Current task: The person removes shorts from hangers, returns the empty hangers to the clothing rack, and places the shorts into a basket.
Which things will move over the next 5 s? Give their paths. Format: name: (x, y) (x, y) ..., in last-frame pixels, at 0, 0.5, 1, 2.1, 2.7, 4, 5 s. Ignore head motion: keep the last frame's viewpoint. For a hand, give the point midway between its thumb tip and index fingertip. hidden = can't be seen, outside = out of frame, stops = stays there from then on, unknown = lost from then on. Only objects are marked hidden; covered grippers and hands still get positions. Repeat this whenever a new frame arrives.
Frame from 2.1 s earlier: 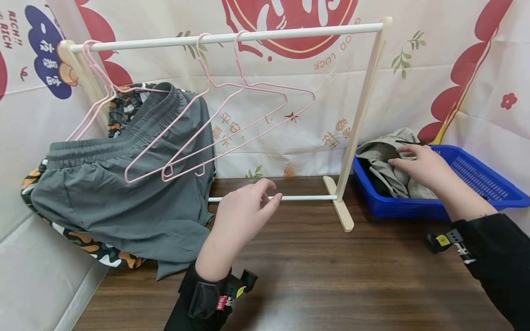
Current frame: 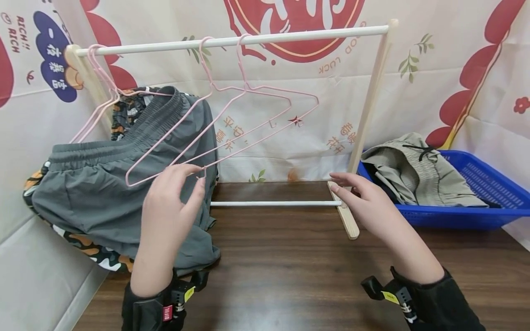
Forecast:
dark gray shorts: (132, 181) (132, 181) (132, 181) (132, 181) (141, 185) (148, 187) (154, 189)
pink hanger: (118, 97) (118, 97) (118, 97) (118, 97) (122, 97) (133, 96) (140, 98)
camouflage patterned shorts: (126, 112) (126, 112) (126, 112) (126, 112) (126, 112) (135, 119) (144, 119)
pink hanger: (110, 101) (110, 101) (110, 101) (110, 101) (110, 101) (120, 100) (127, 100)
left hand: (209, 174) (169, 166) (119, 161) (81, 173) (73, 175) (83, 174) (71, 167)
right hand: (338, 179) (338, 182) (337, 183) (332, 188) (332, 188) (329, 191) (328, 193)

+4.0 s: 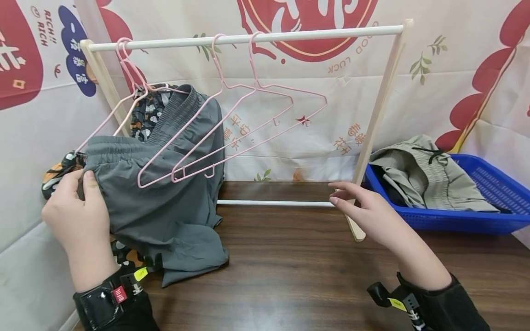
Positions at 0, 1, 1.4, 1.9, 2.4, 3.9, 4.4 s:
dark gray shorts: (159, 183) (164, 185) (164, 185) (164, 185) (164, 185) (173, 179) (180, 179)
pink hanger: (146, 92) (152, 94) (152, 94) (152, 94) (152, 94) (145, 79) (155, 84)
left hand: (95, 169) (83, 162) (101, 163) (93, 162) (88, 158) (110, 160) (115, 169)

